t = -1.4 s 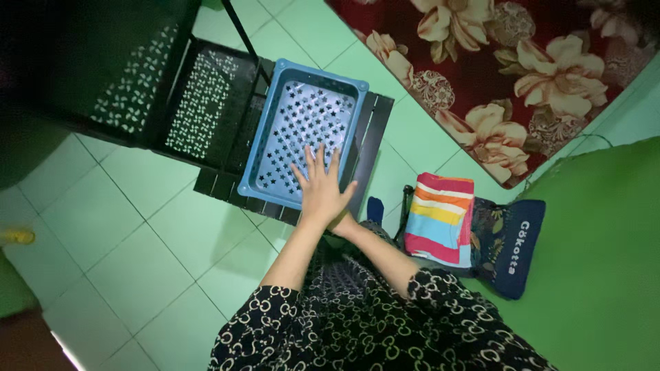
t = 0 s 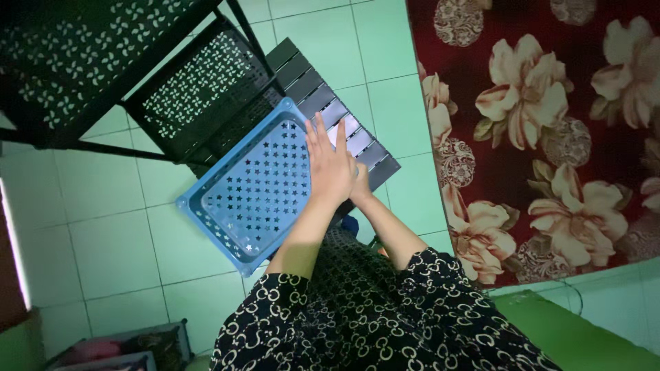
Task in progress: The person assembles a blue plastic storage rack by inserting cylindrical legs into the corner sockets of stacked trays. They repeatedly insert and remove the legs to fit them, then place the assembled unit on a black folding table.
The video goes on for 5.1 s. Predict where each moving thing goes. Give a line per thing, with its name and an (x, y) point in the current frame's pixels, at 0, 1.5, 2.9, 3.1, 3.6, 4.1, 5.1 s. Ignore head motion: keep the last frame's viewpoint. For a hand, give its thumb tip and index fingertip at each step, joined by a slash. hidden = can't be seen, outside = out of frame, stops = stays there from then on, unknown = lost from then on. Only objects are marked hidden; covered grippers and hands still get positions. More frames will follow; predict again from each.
blue plastic tiered rack: (258, 188) (244, 179) (239, 177) (237, 180) (210, 185) (207, 185) (227, 183)
black plastic tiered rack: (165, 77) (165, 77) (165, 77) (165, 77) (165, 77) (165, 77) (158, 60)
left hand: (346, 155)/(339, 120) (209, 192)/(171, 179) (216, 238)/(197, 234) (213, 241)/(198, 238) (216, 248)/(198, 252) (218, 249)/(200, 252) (225, 255)/(206, 254)
right hand: (335, 166)/(335, 161) (288, 126)/(277, 105) (302, 147)/(290, 118) (297, 144)/(283, 115) (255, 125)/(233, 104) (245, 75)/(234, 53) (237, 44)/(237, 50)

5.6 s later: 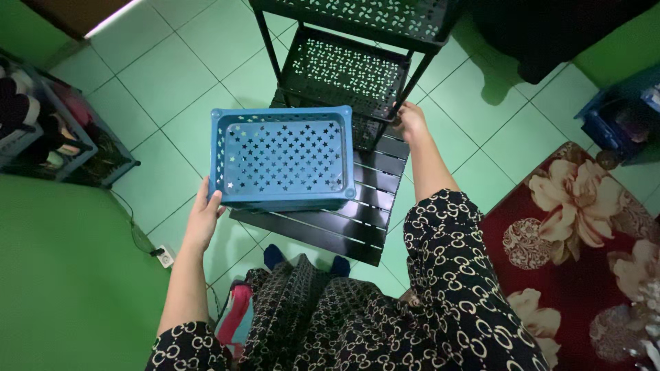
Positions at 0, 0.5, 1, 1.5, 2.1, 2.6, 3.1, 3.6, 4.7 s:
blue plastic tiered rack: (282, 159) (271, 154) (264, 155) (262, 157) (256, 166) stops
black plastic tiered rack: (349, 57) (359, 63) (367, 69) (364, 71) (359, 64) stops
left hand: (217, 193)/(208, 176) (209, 190)/(200, 173) (204, 190)/(195, 173) (204, 186)/(193, 170) (240, 202)/(201, 184) (241, 200)/(202, 179) (233, 209)/(205, 182) (250, 233)/(206, 203) (289, 317)/(251, 284)
right hand: (394, 101)/(391, 103) (407, 106)/(404, 105) (414, 111)/(411, 109) (420, 117)/(416, 117) (352, 196)/(356, 171) (331, 202)/(333, 172) (337, 201)/(338, 175) (340, 215)/(348, 185) (367, 299)/(371, 280)

